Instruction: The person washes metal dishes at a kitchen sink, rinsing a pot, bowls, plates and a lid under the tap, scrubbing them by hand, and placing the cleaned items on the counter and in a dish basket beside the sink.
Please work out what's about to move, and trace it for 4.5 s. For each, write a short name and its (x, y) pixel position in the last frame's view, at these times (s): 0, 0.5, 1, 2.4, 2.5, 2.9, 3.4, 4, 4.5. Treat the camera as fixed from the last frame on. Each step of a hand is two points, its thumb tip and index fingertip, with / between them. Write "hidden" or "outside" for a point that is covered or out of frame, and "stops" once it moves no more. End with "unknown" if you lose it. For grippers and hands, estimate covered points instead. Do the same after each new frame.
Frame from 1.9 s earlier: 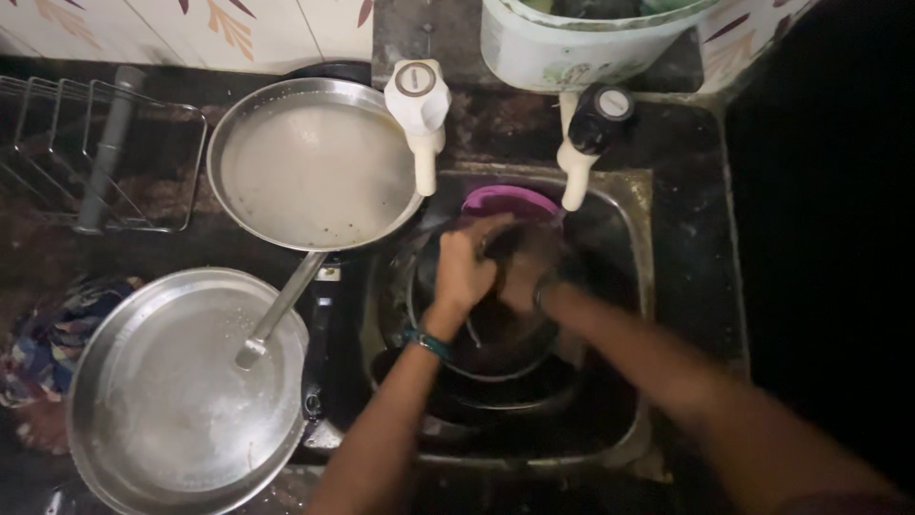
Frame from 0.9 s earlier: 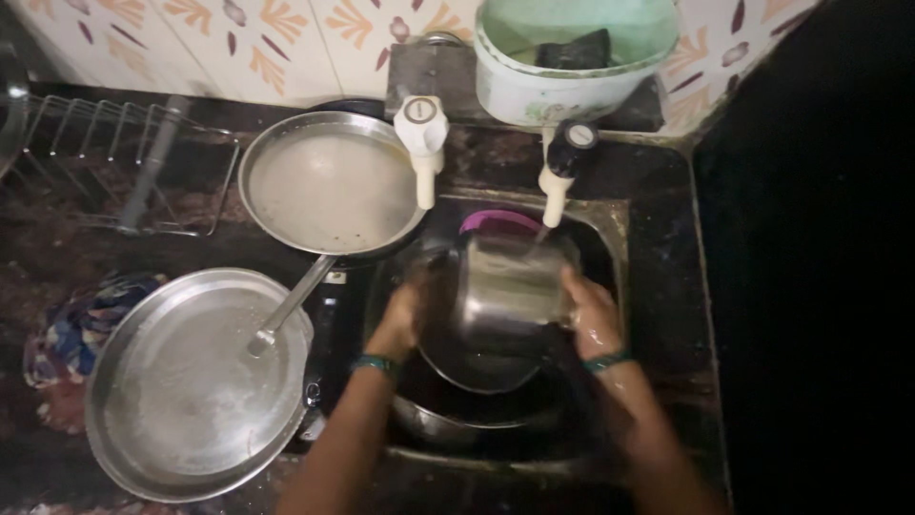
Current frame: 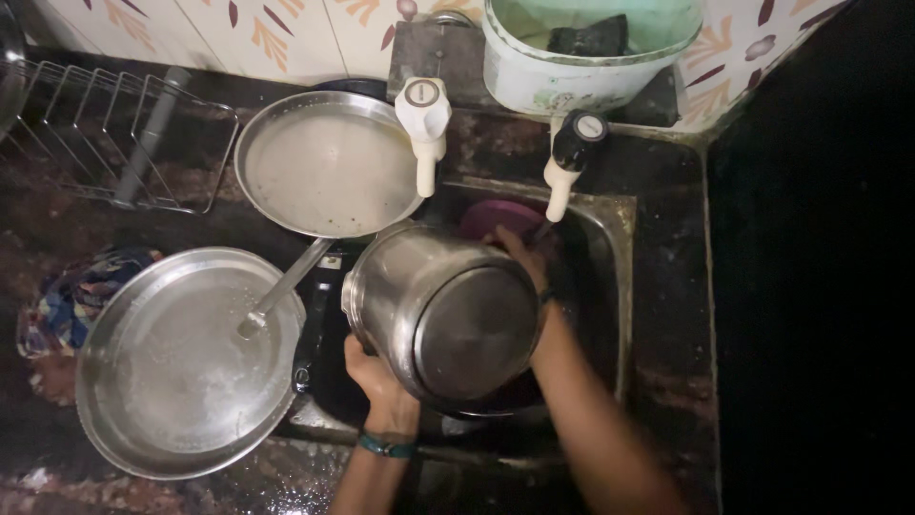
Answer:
steel pressure cooker pot with black handle: (446, 315) (465, 335) (465, 299) (520, 285) (521, 284) (500, 297) (511, 292) (535, 295) (481, 274)
left hand: (361, 327)/(385, 307) (379, 312)/(389, 297) (410, 323)/(398, 264) (490, 243)/(499, 224) (494, 241)/(499, 220) (494, 243)/(500, 225) (464, 227)/(459, 222) (515, 227)/(522, 235) (422, 262)/(444, 252)
right hand: (505, 222)/(487, 234) (603, 169)/(596, 184) (533, 227)/(541, 211) (584, 175)/(557, 151) (605, 171)/(605, 139) (545, 256)/(540, 245) (556, 368)/(565, 335) (571, 385)/(571, 382) (544, 346)/(529, 367)

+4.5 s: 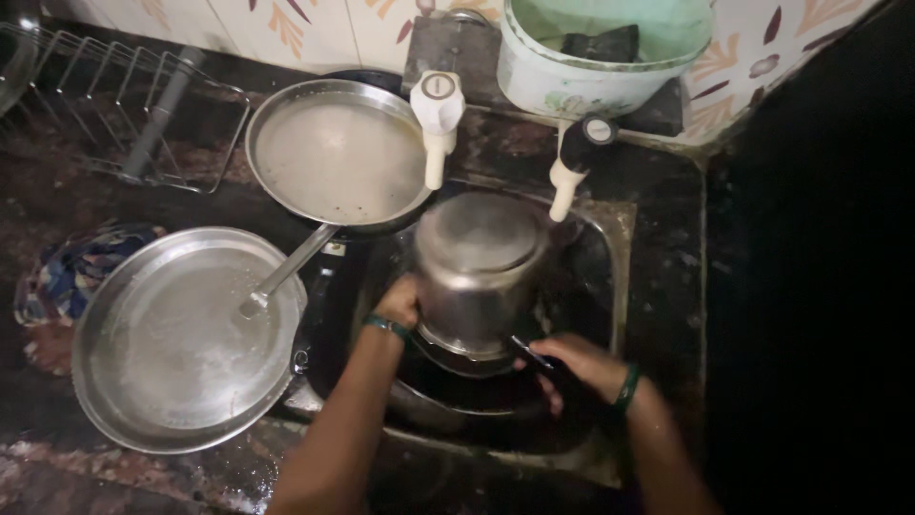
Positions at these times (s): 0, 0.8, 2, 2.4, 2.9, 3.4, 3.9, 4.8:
steel pressure cooker pot with black handle: (479, 272) (460, 258) (477, 305) (686, 272) outside outside (687, 502) hidden
large grey metal bowl: (465, 365) (465, 365) (465, 365) (465, 365) (465, 365) (465, 365) (465, 365) (473, 311)
left hand: (421, 256)/(443, 248) (418, 296)/(424, 274) (446, 271)/(492, 273) (582, 230)/(609, 227) outside outside outside (488, 353)/(483, 337)
right hand: (538, 345)/(521, 365) (563, 272)/(550, 253) (530, 474)/(535, 430) outside/(645, 500) outside outside outside unknown

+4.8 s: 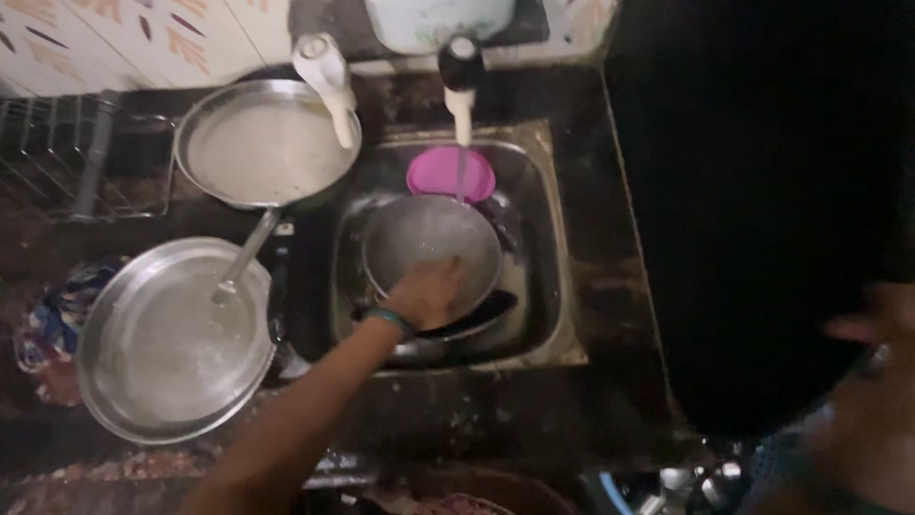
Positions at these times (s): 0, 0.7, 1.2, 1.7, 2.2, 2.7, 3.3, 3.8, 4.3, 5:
large grey metal bowl: (432, 257) (440, 232) (456, 243) (436, 236) (455, 230) (436, 235) (459, 219) (441, 230) (445, 235) (464, 246)
left hand: (466, 300)/(459, 288) (409, 206)/(412, 211) (400, 195)/(412, 228) (392, 206)/(395, 242) (392, 208)/(405, 241) (364, 232)/(396, 238) (414, 253)/(422, 246) (385, 236)/(405, 239) (386, 257)/(384, 245) (402, 271)/(410, 266)

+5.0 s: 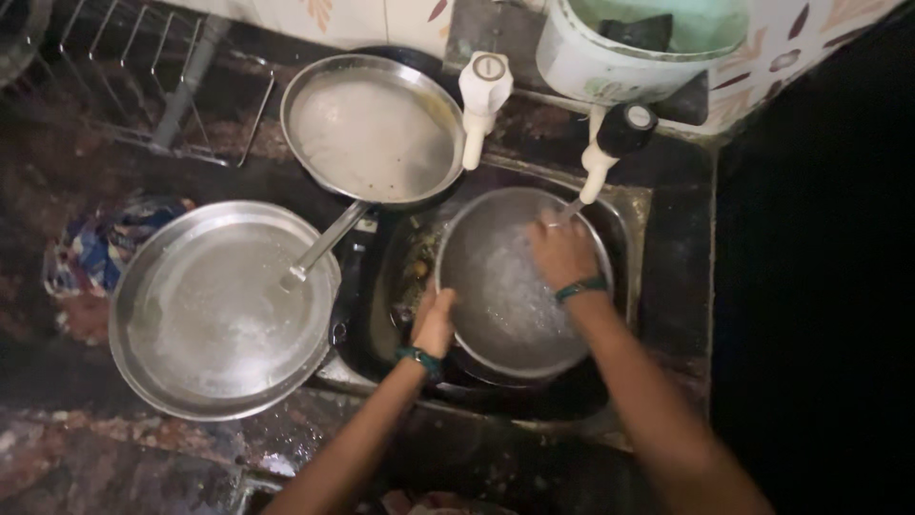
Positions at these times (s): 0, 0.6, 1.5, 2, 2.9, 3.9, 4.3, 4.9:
large grey metal bowl: (522, 283) (524, 257) outside outside outside stops
shallow fluted steel plate: (503, 359) (503, 359) (503, 359) (503, 359) (503, 359) (538, 232) (539, 240) (568, 244)
left hand: (452, 287)/(456, 281) (451, 265)/(453, 255) (646, 404)/(656, 399) (652, 454)/(665, 449) (497, 290)/(484, 256) (542, 215)/(540, 208) (548, 215)/(541, 217) (497, 216)/(501, 224)
right hand: (518, 246)/(525, 245) (620, 236)/(601, 252) outside outside outside (614, 168)/(637, 123) (593, 139)/(618, 89) (513, 242)/(519, 207)

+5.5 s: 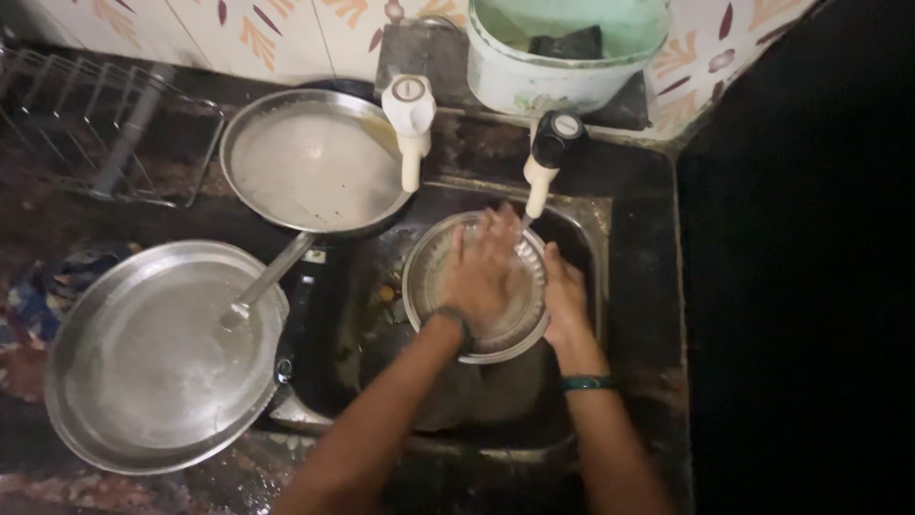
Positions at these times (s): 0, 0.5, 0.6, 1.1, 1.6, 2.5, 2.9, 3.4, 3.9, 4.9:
shallow fluted steel plate: (478, 286) (506, 278) (478, 287) (504, 295) (506, 276) (473, 274) (497, 296) outside outside hidden
small grey metal bowl: (446, 396) (446, 396) (446, 396) (446, 396) (446, 396) (446, 396) (446, 396) (446, 396) (446, 396) (488, 338)
left hand: (523, 272)/(513, 218) (463, 314)/(496, 293) (484, 337)/(521, 301) (496, 206)/(486, 218) (485, 241)/(484, 247) (519, 288)/(517, 238) (469, 255)/(472, 235) (620, 368)/(603, 369) (538, 368)/(533, 361) (475, 295)/(473, 287)
right hand: (553, 242)/(532, 251) (522, 225)/(509, 235) (513, 219)/(500, 226) (518, 229)/(527, 240) (531, 216)/(526, 224) (536, 226)/(517, 232) (564, 270)/(558, 229) outside outside outside

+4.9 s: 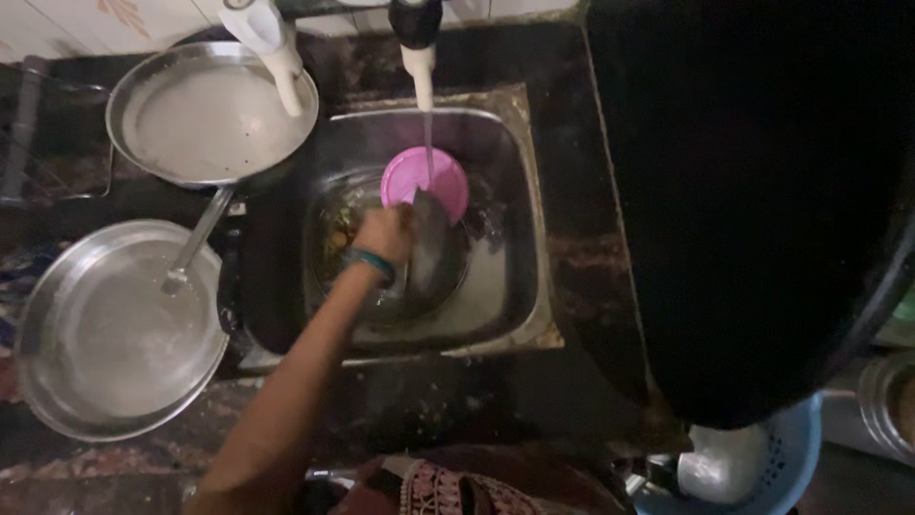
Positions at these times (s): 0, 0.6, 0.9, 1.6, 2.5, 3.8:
small grey metal bowl: (429, 250) (421, 191) (415, 188) (425, 185) (394, 188) (425, 181)
left hand: (418, 218)/(416, 212) (353, 167)/(374, 168) (377, 198)/(404, 205) (373, 197)/(397, 201) (355, 196)/(349, 185) (400, 180)/(411, 189)
right hand: (877, 315)/outside (473, 178)/(477, 168) (418, 250)/(414, 243) (422, 237)/(422, 235) (383, 212)/(387, 196) (427, 212)/(424, 206)

